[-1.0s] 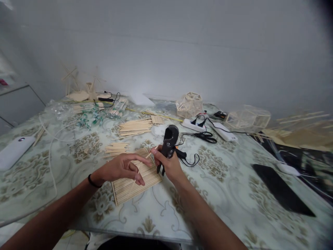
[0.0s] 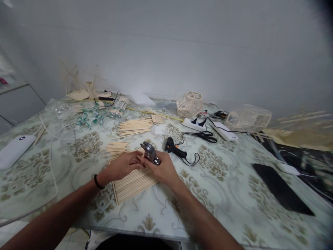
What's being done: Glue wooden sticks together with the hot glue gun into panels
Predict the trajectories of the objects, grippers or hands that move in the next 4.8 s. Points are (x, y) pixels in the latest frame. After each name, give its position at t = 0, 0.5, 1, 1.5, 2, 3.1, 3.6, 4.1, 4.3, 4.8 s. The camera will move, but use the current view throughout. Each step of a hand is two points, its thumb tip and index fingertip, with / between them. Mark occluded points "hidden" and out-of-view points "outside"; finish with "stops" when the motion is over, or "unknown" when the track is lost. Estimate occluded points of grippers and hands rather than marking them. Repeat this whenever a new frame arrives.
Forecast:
black hand cutter: (151, 153) (156, 147) (156, 148) (162, 145) (162, 146) (168, 142) (169, 145) (169, 139) (152, 149) (159, 147)
wooden stick: (142, 159) (142, 165) (144, 166) (149, 153) (151, 152) hidden hidden hidden hidden (142, 159)
short wooden stick: (138, 165) (140, 169) (142, 169) (124, 143) hidden hidden hidden hidden hidden hidden
wooden stick: hidden hidden hidden hidden (116, 136) (144, 149) (146, 155) (133, 147) (133, 149) (146, 153)
left hand: (144, 166)/(145, 166) (146, 161)/(146, 171) (147, 161)/(148, 170) (129, 147)/(128, 150) (117, 137)/(118, 139) (138, 153)/(135, 156) (143, 160)/(145, 155) (128, 143)/(128, 149) (132, 146)/(130, 154) (146, 159)/(146, 167)
right hand: (142, 158)/(144, 163) (144, 155)/(148, 161) (143, 156)/(147, 160) (149, 150)/(149, 152) (150, 151)/(151, 153) (154, 145)/(153, 145) (156, 144)/(156, 146) (154, 145)/(156, 143) (140, 158)/(141, 158) (145, 150)/(148, 153)

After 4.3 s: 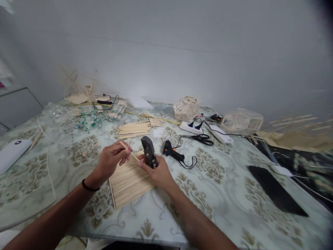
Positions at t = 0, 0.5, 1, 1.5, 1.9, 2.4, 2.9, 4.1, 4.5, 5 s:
black hand cutter: (149, 153) (156, 151) (156, 150) (157, 150) (156, 151) (164, 146) (150, 162) (143, 161) (139, 164) (159, 149)
wooden stick: (131, 153) (144, 156) (144, 157) (144, 156) (144, 156) (144, 149) (152, 153) (139, 158) (137, 159) (146, 154)
left hand: (130, 150)/(128, 158) (144, 162)/(144, 171) (145, 162)/(145, 172) (146, 164)/(144, 171) (145, 165)/(143, 171) (144, 163)/(142, 170) (143, 170)/(143, 178) (132, 160)/(138, 146) (135, 172)/(142, 154) (136, 167)/(141, 152)
right hand: (138, 161)/(139, 162) (143, 154)/(145, 156) (142, 154)/(144, 155) (142, 153)/(145, 155) (142, 154)/(145, 156) (153, 148)/(151, 151) (155, 162)/(145, 151) (147, 166)/(148, 165) (143, 169)/(140, 167) (148, 153)/(149, 157)

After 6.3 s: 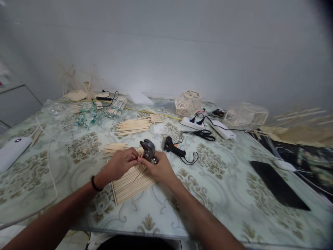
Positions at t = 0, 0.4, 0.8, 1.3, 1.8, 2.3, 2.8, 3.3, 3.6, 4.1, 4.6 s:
black hand cutter: (149, 152) (153, 149) (154, 147) (163, 146) (151, 162) (153, 154) (136, 170) (154, 147) (156, 145) (159, 145) (165, 143)
wooden stick: (139, 157) (141, 156) (141, 160) (140, 158) (142, 167) (134, 166) hidden hidden hidden hidden hidden
wooden stick: (142, 156) (142, 155) (142, 159) (141, 157) (144, 166) (136, 165) hidden hidden hidden hidden hidden
cut wooden stick piece: (139, 174) (139, 174) (139, 174) (139, 174) (139, 174) (139, 174) (142, 166) (146, 159) (141, 156) stops
left hand: (140, 160)/(138, 161) (142, 162)/(140, 167) (144, 161)/(144, 168) (143, 160)/(143, 168) (143, 175)/(142, 183) (138, 165)/(134, 175) (119, 143)/(119, 147) (124, 144)/(124, 148) (140, 156)/(142, 165) stops
right hand: (138, 158)/(141, 161) (140, 156)/(142, 158) (142, 154)/(146, 160) (153, 149)/(152, 151) (153, 159)/(146, 153) (153, 154)/(154, 159) (143, 174)/(140, 174) (144, 157)/(146, 160) (142, 154)/(145, 158) (145, 150)/(147, 153) (152, 146)/(152, 150)

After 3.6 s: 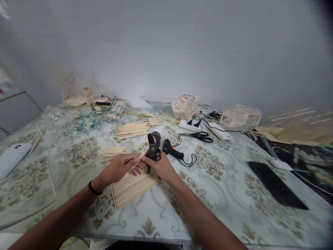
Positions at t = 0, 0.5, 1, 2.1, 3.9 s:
black hand cutter: (154, 148) (158, 148) (163, 146) (150, 154) (157, 148)
cut wooden stick piece: (139, 159) (139, 163) (138, 161) (133, 165) hidden
left hand: (139, 159)/(141, 168) (142, 161)/(141, 170) (141, 161)/(141, 170) (136, 161)/(132, 173) unknown
right hand: (141, 157)/(144, 161) (144, 153)/(146, 156) (151, 150)/(151, 153) (151, 157)/(154, 161) (154, 151)/(155, 156)

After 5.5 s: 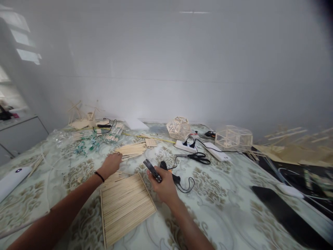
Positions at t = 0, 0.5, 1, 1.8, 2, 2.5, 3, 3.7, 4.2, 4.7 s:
black hand cutter: (153, 171) (153, 171) (156, 171) (161, 168) (158, 170) (154, 171) (152, 170) (151, 179) (148, 185) (146, 183)
short wooden stick: hidden hidden hidden (130, 191) (134, 192) (137, 192) (138, 190) (136, 190) (135, 193) (129, 197)
wooden stick: hidden hidden (126, 155) (147, 178) (145, 181) (143, 181) (142, 180) (143, 172) (148, 175) (148, 174)
right hand: (149, 172)/(153, 181) (148, 173)/(152, 181) (147, 172)/(148, 179) (147, 171)/(150, 176) (143, 174)/(148, 182) (140, 176)/(144, 178) (139, 177)/(142, 179) (145, 180)/(145, 179) (150, 181)/(143, 171) (150, 184)/(146, 181)

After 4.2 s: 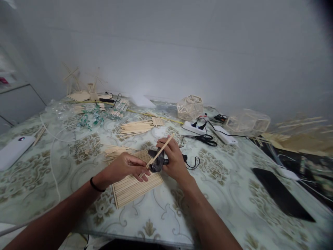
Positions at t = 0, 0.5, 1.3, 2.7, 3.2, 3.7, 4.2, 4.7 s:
black hand cutter: (158, 160) (155, 159) (148, 160) (166, 148) (157, 150) (164, 148) (161, 149) (167, 147)
short wooden stick: (146, 167) (140, 170) hidden hidden hidden (145, 162) (144, 167) (144, 160)
wooden stick: (160, 151) (159, 151) (144, 156) (148, 160) (146, 160) (148, 158) (146, 166) (146, 159)
left hand: (149, 171)/(149, 174) (144, 170)/(143, 174) (138, 155)/(143, 142) (145, 173)/(150, 164) (146, 165)/(147, 155) (148, 162)/(147, 166) (149, 163)/(147, 168) (148, 162)/(148, 169)
right hand: (160, 157)/(154, 147) (158, 160)/(155, 157) (149, 164)/(148, 164) (151, 150)/(152, 158) (143, 157)/(150, 165) (148, 153)/(151, 161) (145, 156)/(150, 162) (154, 151)/(154, 157)

